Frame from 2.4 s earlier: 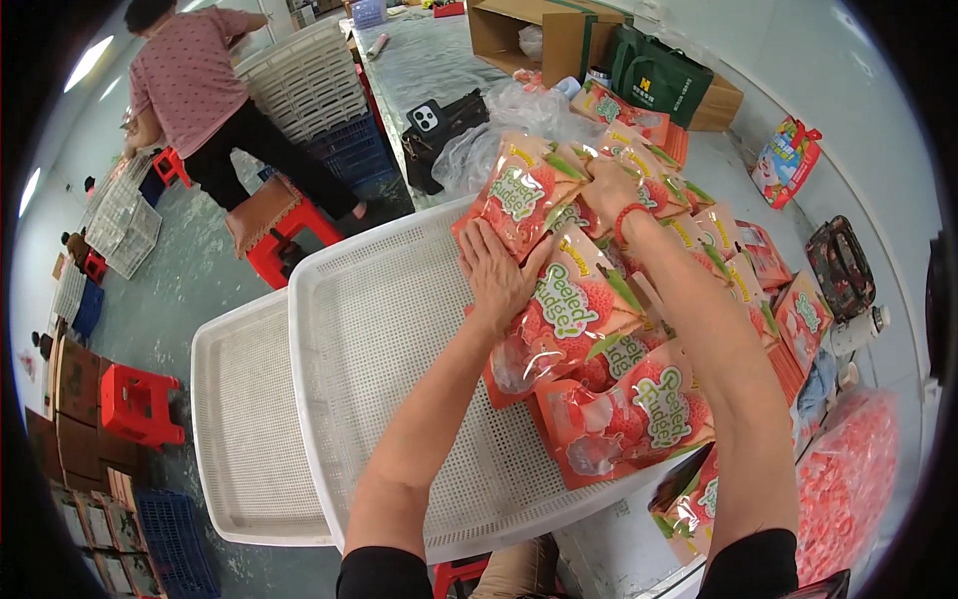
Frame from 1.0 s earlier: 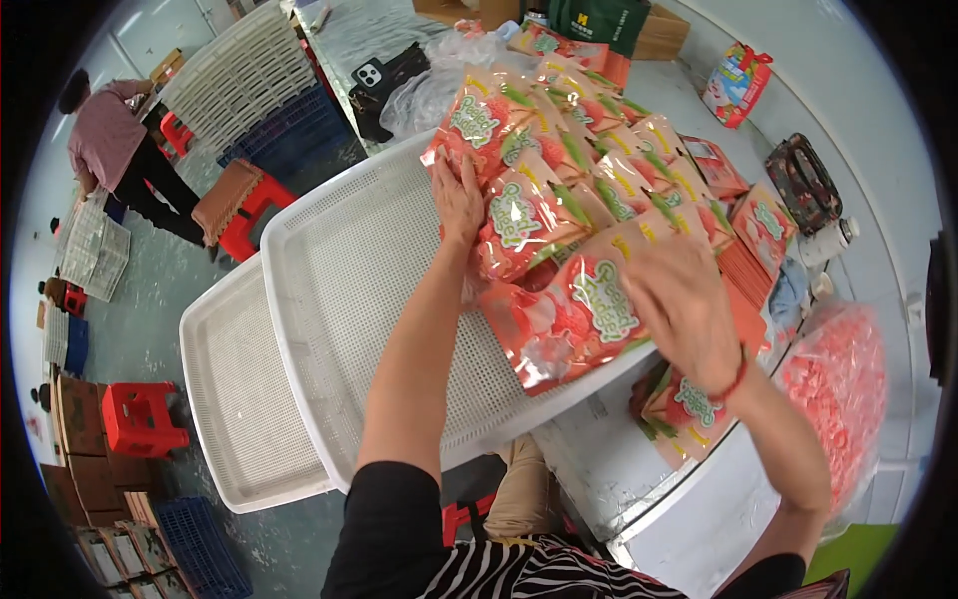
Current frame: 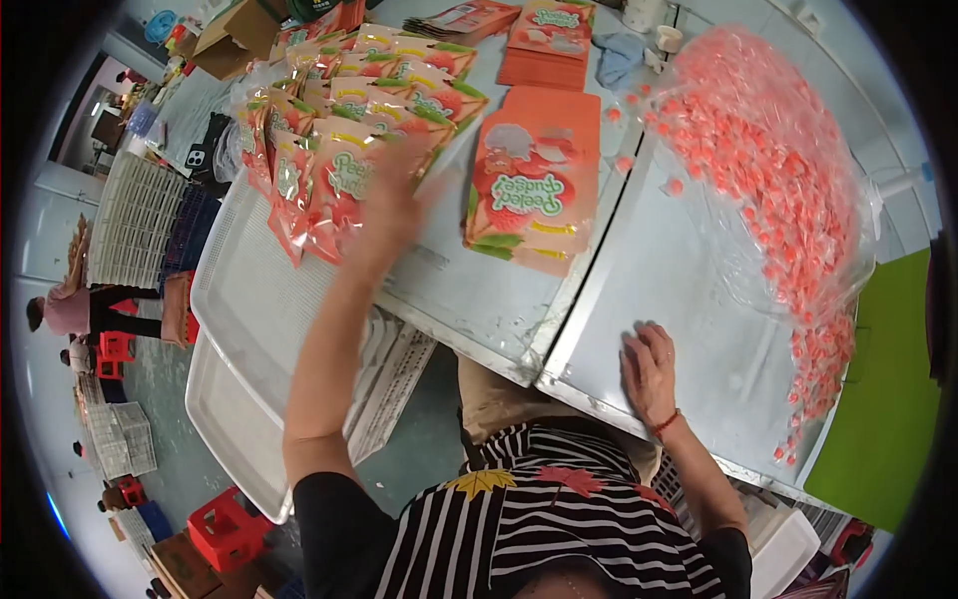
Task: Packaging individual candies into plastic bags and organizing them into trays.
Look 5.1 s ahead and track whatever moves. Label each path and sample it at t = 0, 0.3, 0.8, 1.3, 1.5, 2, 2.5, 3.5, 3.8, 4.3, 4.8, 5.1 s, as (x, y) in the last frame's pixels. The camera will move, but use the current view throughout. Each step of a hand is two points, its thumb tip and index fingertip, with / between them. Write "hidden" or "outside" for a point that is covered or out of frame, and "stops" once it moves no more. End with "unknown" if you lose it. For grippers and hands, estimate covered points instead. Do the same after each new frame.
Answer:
pink Peeled Fudge pouch: (524, 187) (521, 182) (517, 179) (657, 227) (640, 244) (649, 244) (618, 249) (622, 358) (612, 359) (613, 358) (564, 309) (548, 319)
left hand: (434, 172)/(425, 144) (514, 250)/(529, 217) (509, 234)/(513, 223) (636, 289)/(652, 265) (643, 314)/(640, 296) (645, 296)/(654, 261) (674, 317)/(682, 290) (640, 420)/(701, 374) (643, 408)/(687, 370) (640, 386)/(679, 357) (579, 325)/(587, 275) (561, 336)/(559, 284)
right hand: (630, 356)/(631, 339) (624, 361)/(624, 345) (615, 369)/(616, 354) (650, 296)/(643, 279) (655, 298)/(639, 297) (661, 292)/(683, 276) (654, 310)/(653, 302) (643, 410)/(618, 414) (642, 370)/(619, 361) (624, 378)/(613, 364) (702, 196)/(713, 178) (668, 176)/(689, 157)

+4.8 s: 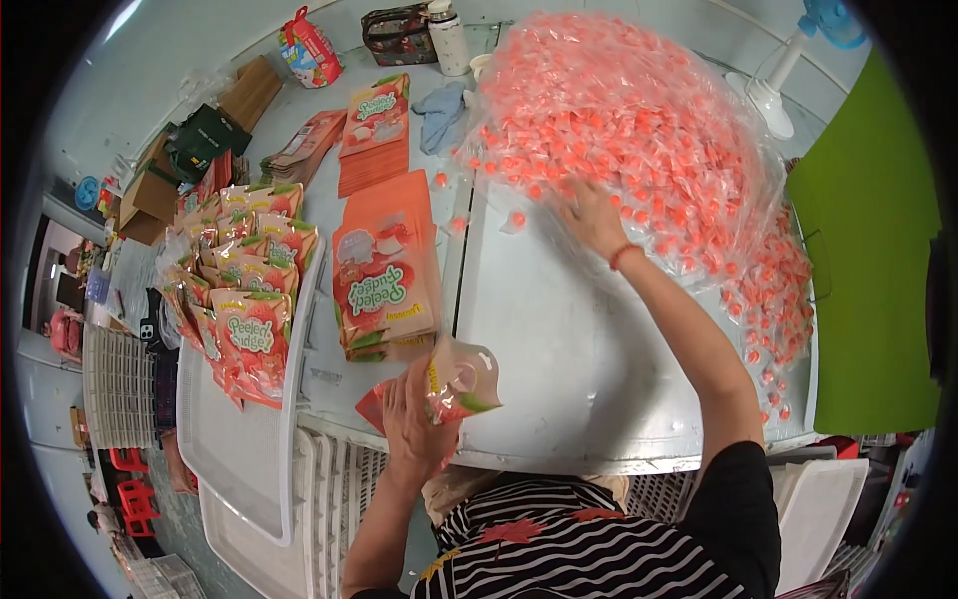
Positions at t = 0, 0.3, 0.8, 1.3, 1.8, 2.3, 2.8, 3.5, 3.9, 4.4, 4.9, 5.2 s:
pink Peeled Fudge pouch: (434, 389) (426, 401) (421, 402) (403, 419) (416, 415) (406, 408) (395, 414) (407, 411) (389, 407) stops
bunch of wrapped pink candies: hidden (537, 190) (551, 316) (549, 315) (549, 315) (535, 319) (497, 357) stops
left hand: (451, 399)/(425, 358) (444, 413)/(408, 375) (445, 410)/(402, 373) (423, 428)/(373, 394) (435, 425)/(386, 390) (426, 418)/(375, 382) (418, 419)/(363, 389) (423, 423)/(376, 391) (414, 415)/(359, 386) (409, 414)/(349, 387) stops
right hand: (547, 213)/(554, 186) (514, 208)/(527, 178) (563, 336)/(569, 278) (602, 334)/(606, 308) (591, 340)/(590, 323) (527, 340)/(531, 292) (540, 256)/(550, 229) (625, 229)/(616, 220) (505, 336)/(501, 306) (563, 238)/(566, 218) (607, 257)/(604, 237) (600, 240)/(605, 215)

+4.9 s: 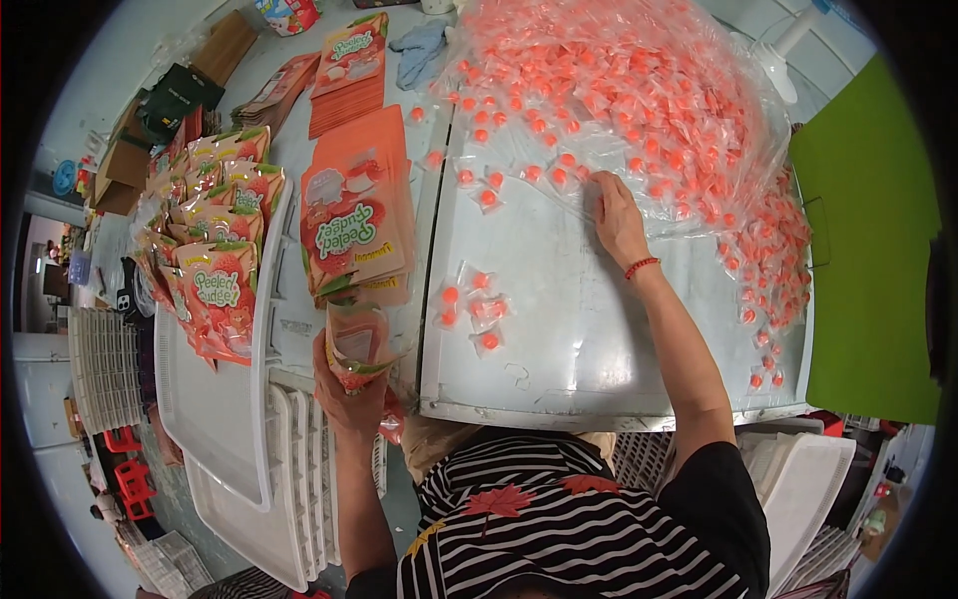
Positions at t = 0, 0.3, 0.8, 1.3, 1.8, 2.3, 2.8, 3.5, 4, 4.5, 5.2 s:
right hand: (599, 199)/(596, 177) (592, 180)/(598, 155) (510, 176)/(525, 149) (579, 188)/(567, 170) (548, 184)/(542, 166) (504, 147)/(489, 145) (447, 255)/(440, 235) (607, 239)/(621, 214) (619, 185)/(615, 174) (667, 196)/(656, 190) (670, 212)/(684, 186)

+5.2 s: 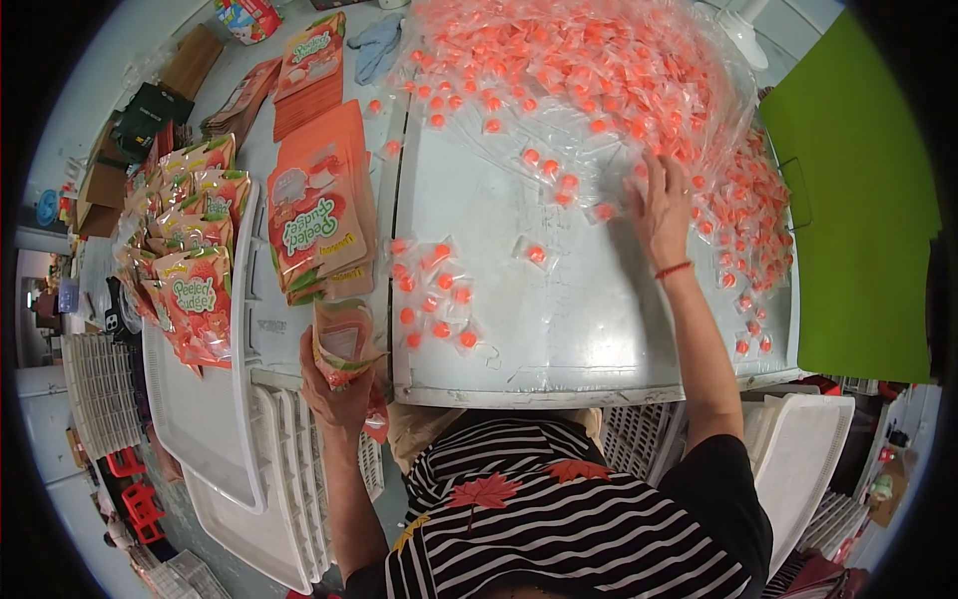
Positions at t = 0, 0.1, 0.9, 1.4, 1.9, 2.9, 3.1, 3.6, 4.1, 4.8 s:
pink Peeled Fudge pouch: (346, 346) (353, 341) (358, 337) (379, 333) (403, 308) (315, 310) (321, 325) (358, 311) (372, 302) (331, 303)
bunch of wrapped pink candies: (431, 294) (431, 294) (431, 294) (431, 294) (431, 294) (417, 302) (431, 284) (453, 258) (400, 286) hidden
bunch of wrapped pink candies: (555, 178) (555, 178) (528, 278) (522, 304) (533, 272) hidden hidden hidden hidden hidden
left hand: (370, 362)/(309, 328) (374, 356)/(315, 321) (387, 351)/(323, 315) (415, 346)/(344, 300) (451, 326)/(390, 266) (370, 313)/(280, 282) (368, 330)/(274, 306) (400, 321)/(337, 276) (419, 314)/(363, 267) (380, 303)/(285, 280)
right hand: (639, 179)/(651, 152) (595, 216)/(607, 188) (504, 276)/(502, 224) (490, 340)/(493, 275) (512, 231)/(518, 246) (426, 338)/(423, 271) (407, 354)/(394, 300) (441, 239)/(446, 249) (395, 257)/(403, 250) (464, 251)/(475, 206)

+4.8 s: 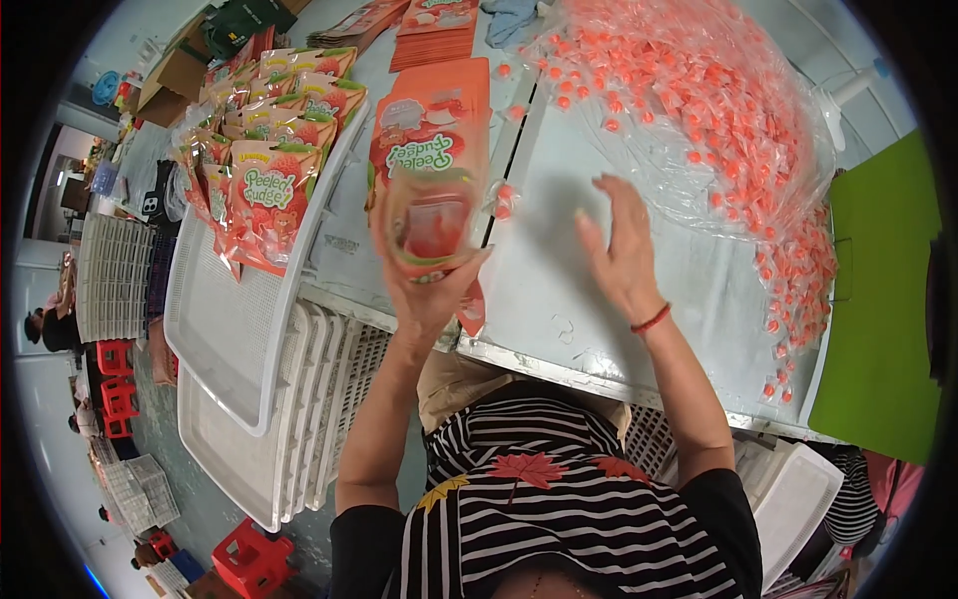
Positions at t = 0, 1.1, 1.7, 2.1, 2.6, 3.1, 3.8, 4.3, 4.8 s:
pink Peeled Fudge pouch: (431, 232) (468, 239) (486, 235) (479, 229) (515, 241) (509, 293) (502, 275) (505, 291) (522, 293)
left hand: (478, 248)/(392, 195) (505, 269)/(450, 205) (545, 241)/(474, 178) (524, 222)/(438, 177) (528, 240)/(436, 161) (512, 230)/(522, 220) (494, 237)/(504, 221) (490, 252)/(505, 243) (505, 267)/(510, 251)
right hand: (576, 222)/(594, 185) (538, 149)/(524, 189) (455, 173)/(485, 183) (467, 231)/(480, 203) (533, 230)/(546, 196) (557, 274)/(565, 241) (574, 276)/(577, 264) (572, 258)/(585, 243) (569, 269)/(578, 243)

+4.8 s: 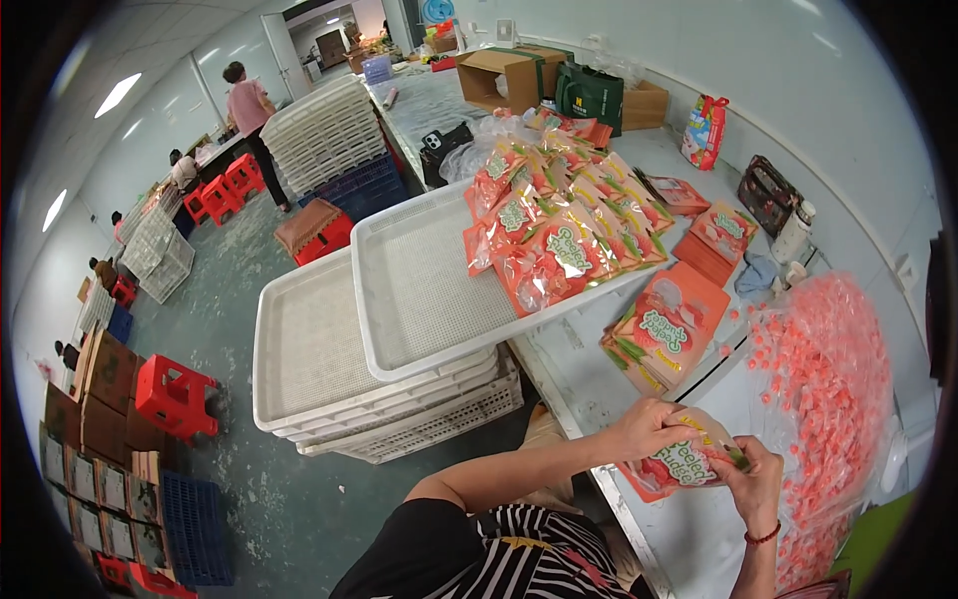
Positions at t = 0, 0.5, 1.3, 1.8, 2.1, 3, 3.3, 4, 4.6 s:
pink Peeled Fudge pouch: (680, 458) (654, 469) (656, 412) (523, 286) (420, 204) (488, 177) (498, 183) (471, 187) (471, 187)
left hand: (690, 436)/(692, 430) (679, 438)/(658, 435) (640, 414)/(639, 351) (536, 308)/(509, 265) (432, 218)/(411, 201) (502, 208)/(465, 180) (511, 209)/(470, 185) (643, 345)/(655, 322) (635, 361)/(648, 354)
right hand: (713, 462)/(727, 451) (679, 455)/(695, 458) (674, 432)/(678, 433) (626, 391)/(622, 369) (672, 420)/(663, 423) (660, 415)/(649, 424) (663, 441)/(651, 452) (660, 450)/(651, 449) (657, 455)/(651, 454)

